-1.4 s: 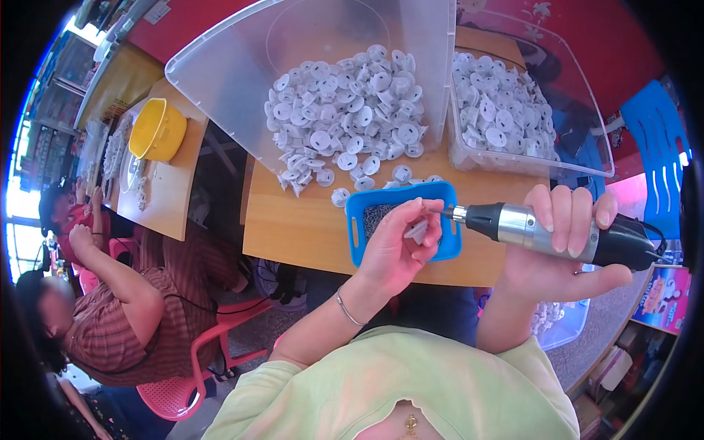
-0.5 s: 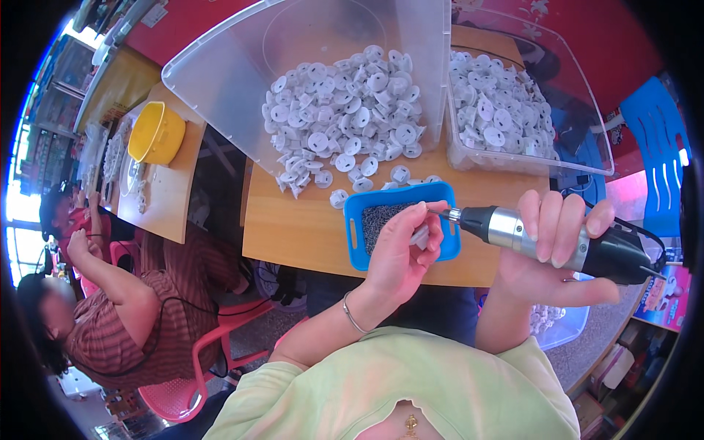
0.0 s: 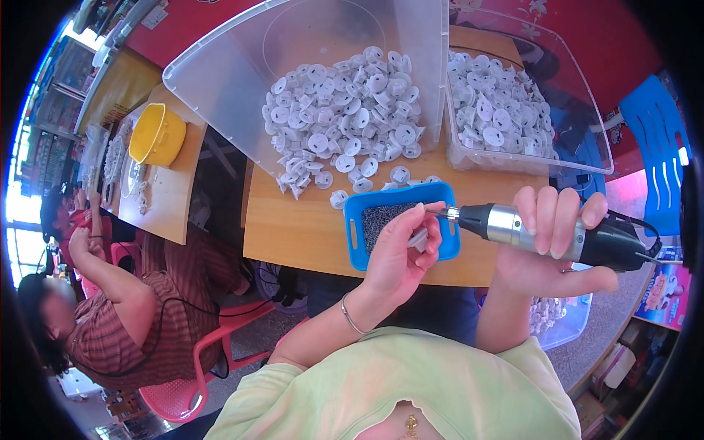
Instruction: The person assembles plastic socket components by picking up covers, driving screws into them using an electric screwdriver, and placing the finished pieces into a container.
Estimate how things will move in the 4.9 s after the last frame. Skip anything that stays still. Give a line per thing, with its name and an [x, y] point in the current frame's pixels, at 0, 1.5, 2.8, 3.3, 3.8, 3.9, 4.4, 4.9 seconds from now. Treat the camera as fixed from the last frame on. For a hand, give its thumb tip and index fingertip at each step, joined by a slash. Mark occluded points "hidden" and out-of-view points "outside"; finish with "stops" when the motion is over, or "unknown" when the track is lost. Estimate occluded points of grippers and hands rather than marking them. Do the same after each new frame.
black and silver electric screwdriver: [544, 232] [563, 227] hidden [544, 236] [542, 239] [541, 239] [546, 245] [565, 254]
round white plastic socket cover: [418, 240] [404, 207] hidden [430, 221] [431, 225] [431, 225] [434, 233] hidden
left hand: [419, 203]/[442, 202] [385, 191]/[412, 191] unknown
right hand: [612, 300]/[593, 223] [643, 254]/[621, 207] unknown

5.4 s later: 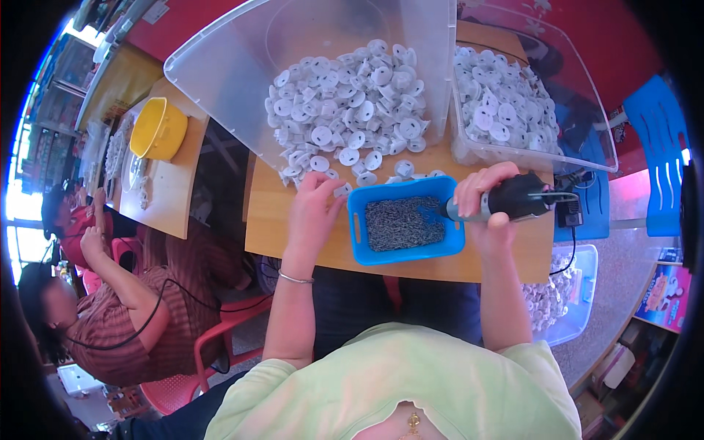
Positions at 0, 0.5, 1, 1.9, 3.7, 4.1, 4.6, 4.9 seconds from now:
black and silver electric screwdriver: [495, 200] [501, 196] [530, 212] [547, 233] [553, 228] stops
round white plastic socket cover: hidden [330, 181] [395, 225] hidden [429, 215] [432, 218] [419, 237] [420, 235]
left hand: [347, 196]/[345, 181] [333, 183]/[334, 177] [430, 225]/[429, 212] [422, 202]/[433, 204] [413, 212]/[430, 191] [415, 213]/[431, 194] [427, 214]/[445, 214] [438, 220]/[441, 234]
right hand: [503, 221]/[489, 180] [511, 210]/[493, 175] [606, 242]/[558, 183] [621, 297]/[602, 223] [633, 266]/[606, 211] [633, 265]/[609, 212] [638, 248]/[611, 206] [639, 240]/[611, 201]

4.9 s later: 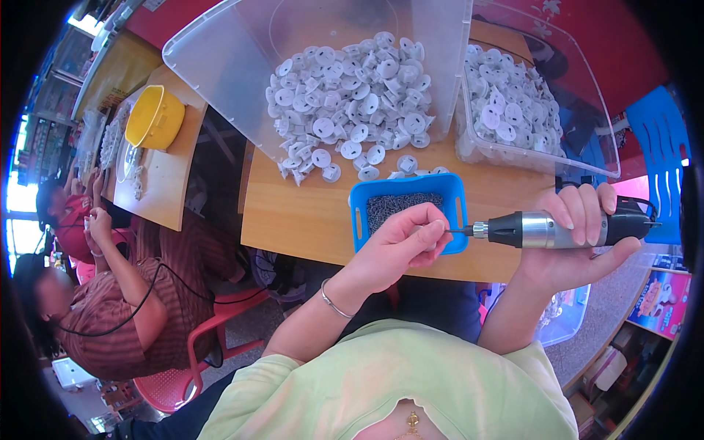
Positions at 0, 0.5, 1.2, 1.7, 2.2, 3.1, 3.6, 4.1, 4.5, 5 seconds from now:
black and silver electric screwdriver: [562, 229] [560, 245] [567, 231] [574, 234] [576, 236] [564, 248] [559, 251] [555, 255] [551, 256] [582, 265]
round white plastic socket cover: [423, 232] [425, 227] [422, 218] [438, 222] [441, 217] [441, 217] [441, 217] hidden hidden hidden
left hand: [443, 218]/[445, 232] [452, 220]/[450, 229] [420, 209]/[437, 184] [427, 213]/[448, 191] [427, 208]/[444, 192] unknown
right hand: [641, 245]/[616, 206] [631, 292]/[615, 231] [649, 259]/[628, 211] [652, 260]/[630, 213] [653, 268]/[632, 218] [636, 301]/[620, 239] [630, 312]/[612, 246] [617, 334]/[607, 259] [612, 335]/[602, 262] [634, 333]/[635, 273]

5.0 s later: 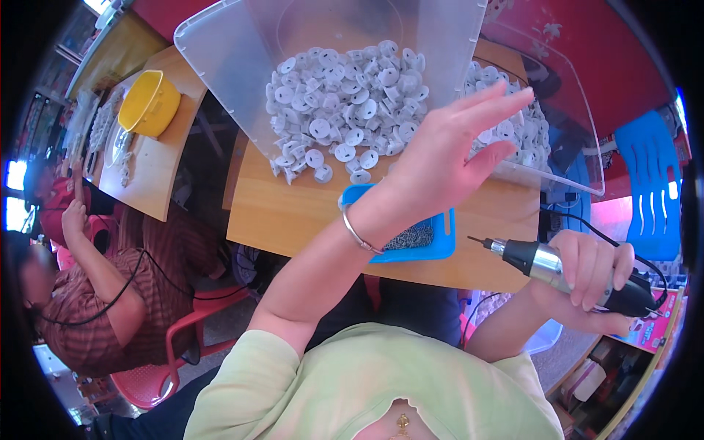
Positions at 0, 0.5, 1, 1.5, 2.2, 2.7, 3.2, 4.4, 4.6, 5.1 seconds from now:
black and silver electric screwdriver: [570, 273] [506, 219] [499, 208] [530, 222] [550, 240] [546, 243] [558, 244] [545, 257] stops
round white plastic socket cover: [323, 174] [328, 173] [327, 174] [398, 234] hidden hidden [422, 213] [428, 219] stops
left hand: [503, 129]/[514, 100] [334, 179]/[330, 167] [332, 159]/[341, 153] [425, 230]/[436, 217] [426, 225]/[436, 221] [432, 233]/[442, 226] [413, 208]/[429, 189] [414, 213]/[431, 200] stops
right hand: [619, 336]/[620, 282] [524, 246]/[504, 199] [515, 227]/[491, 189] [607, 238]/[573, 200] [626, 266]/[604, 224] [625, 279]/[605, 230] [630, 278]/[611, 233] unknown

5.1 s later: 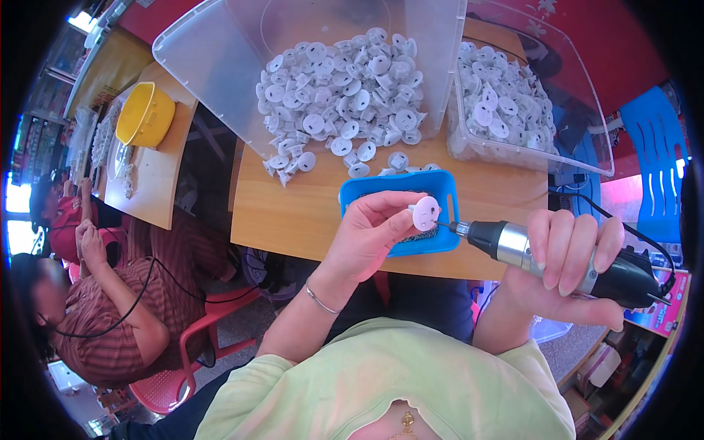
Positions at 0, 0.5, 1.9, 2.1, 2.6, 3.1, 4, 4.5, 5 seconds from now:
black and silver electric screwdriver: [547, 255] [544, 256] [493, 203] [518, 208] [554, 236] [551, 254] [552, 246] [556, 226] [558, 227]
round white plastic socket cover: hidden hidden [322, 150] hidden hidden hidden [417, 218] [414, 201] [425, 219]
left hand: [413, 210]/[425, 195] [415, 212]/[428, 198] [327, 139]/[329, 138] [360, 183]/[366, 177] [417, 201]/[424, 204] [422, 193]/[436, 205] [413, 186]/[440, 178] [398, 191]/[418, 175] [411, 208]/[432, 199]
right hand: [614, 336]/[604, 260] [614, 333]/[603, 258] [503, 220]/[486, 182] [570, 230]/[534, 188] [632, 280]/[612, 228] [613, 336]/[607, 261] [616, 321]/[609, 251] [634, 249]/[610, 211] [636, 259]/[613, 215]

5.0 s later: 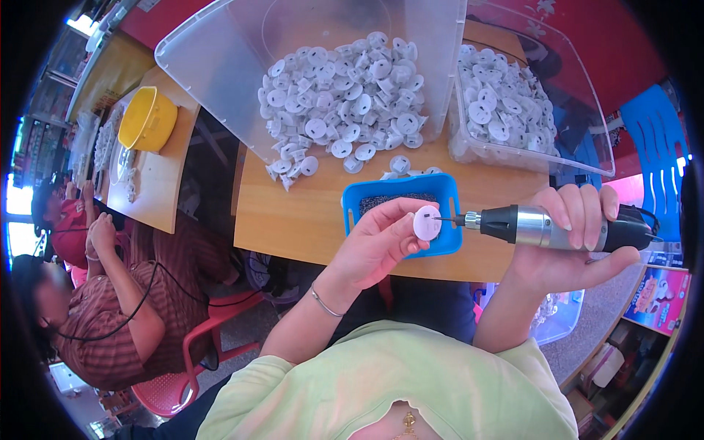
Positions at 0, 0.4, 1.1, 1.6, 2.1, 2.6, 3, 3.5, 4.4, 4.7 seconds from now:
black and silver electric screwdriver: [559, 228] [561, 230] [552, 237] [564, 235] [561, 234] [558, 232] [569, 240] [570, 240] [555, 253] [555, 252]
round white plastic socket cover: [427, 222] [419, 235] [405, 222] [414, 215] [418, 221] [422, 227] [419, 210] [431, 209] hidden hidden
left hand: [413, 212]/[433, 202] [420, 211]/[438, 219] [433, 218]/[433, 223] [408, 195]/[433, 186] [429, 208]/[429, 221] [423, 198]/[436, 212] [406, 190]/[430, 185] [416, 198]/[437, 185] unknown
right hand: [637, 259]/[614, 215] [640, 254]/[619, 212] [635, 281]/[612, 223] [641, 273]/[619, 223] unknown

